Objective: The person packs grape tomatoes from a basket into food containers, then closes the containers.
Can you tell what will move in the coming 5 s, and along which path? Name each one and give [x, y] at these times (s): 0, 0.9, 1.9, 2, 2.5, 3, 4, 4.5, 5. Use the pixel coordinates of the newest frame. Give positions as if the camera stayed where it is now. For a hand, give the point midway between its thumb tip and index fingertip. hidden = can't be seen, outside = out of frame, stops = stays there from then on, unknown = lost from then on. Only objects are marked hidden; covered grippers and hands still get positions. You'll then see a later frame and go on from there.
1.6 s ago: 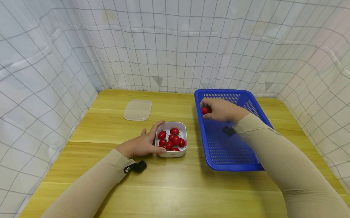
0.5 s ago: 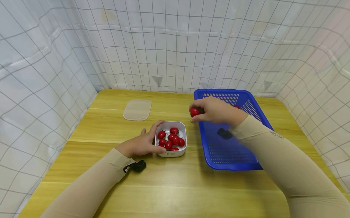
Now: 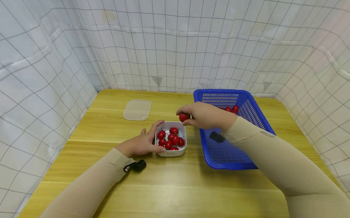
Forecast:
red grape tomato: [183, 117] [177, 124] [176, 124] [176, 124] [176, 125] [177, 125] [176, 125] [174, 130] [174, 130]
right hand: [173, 120] [169, 127] [168, 127] [169, 127] [168, 128] [169, 128] [169, 128] [166, 119] [206, 102]

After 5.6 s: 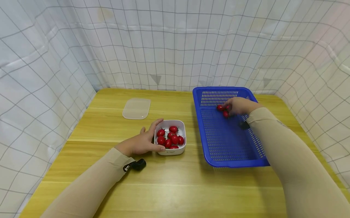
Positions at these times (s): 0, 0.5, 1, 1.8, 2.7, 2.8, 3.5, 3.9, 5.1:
red grape tomato: [225, 114] [220, 116] [216, 117] [212, 109] [187, 115] [185, 116] [181, 120] [180, 122] [179, 125]
right hand: [220, 113] [214, 116] [211, 119] [207, 112] [183, 118] [181, 120] [177, 123] [176, 125] [175, 128]

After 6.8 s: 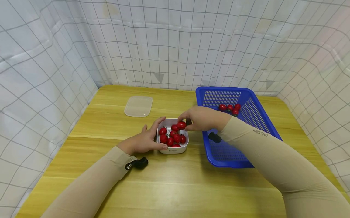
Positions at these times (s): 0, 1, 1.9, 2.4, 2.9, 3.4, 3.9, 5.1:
red grape tomato: [230, 108] [230, 108] hidden hidden [230, 107] [226, 111] [226, 110] [175, 118]
right hand: [176, 127] [176, 127] [185, 109] [218, 105] [224, 110] [220, 112] [220, 111] [169, 120]

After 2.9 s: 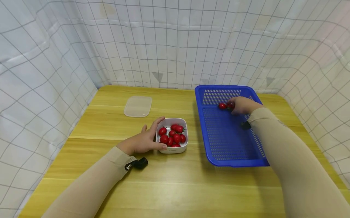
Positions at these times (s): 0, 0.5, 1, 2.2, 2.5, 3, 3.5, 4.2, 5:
red grape tomato: [230, 106] [226, 110] [226, 109] [174, 117] [169, 126] stops
right hand: [224, 109] [220, 111] [220, 110] [168, 120] [170, 110] [209, 101] [206, 109] stops

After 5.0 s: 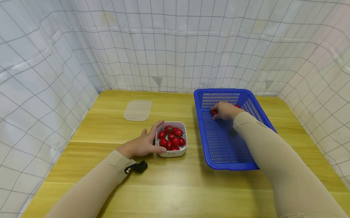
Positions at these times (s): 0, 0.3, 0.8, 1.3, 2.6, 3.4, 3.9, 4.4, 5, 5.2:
red grape tomato: [214, 113] [214, 112] [214, 112] [214, 113] [187, 115] [174, 122] [173, 122] stops
right hand: [206, 114] [206, 114] [206, 114] [206, 115] [179, 120] [167, 127] [165, 126] stops

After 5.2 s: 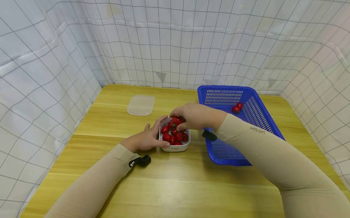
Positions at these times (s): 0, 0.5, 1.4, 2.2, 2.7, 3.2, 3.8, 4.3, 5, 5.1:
red grape tomato: [176, 121] [175, 121] [171, 129] stops
red grape tomato: [240, 106] [240, 106] [240, 106] hidden hidden [225, 110] [223, 111] [217, 107] [208, 105] [209, 105]
red grape tomato: [236, 109] [236, 109] [236, 109] [236, 109] [236, 108] [207, 108] [207, 108] [207, 108] hidden hidden
right hand: [168, 124] [167, 124] [163, 125] [226, 100] [234, 111] [221, 113] [217, 114] [211, 112] [201, 111] [201, 110]

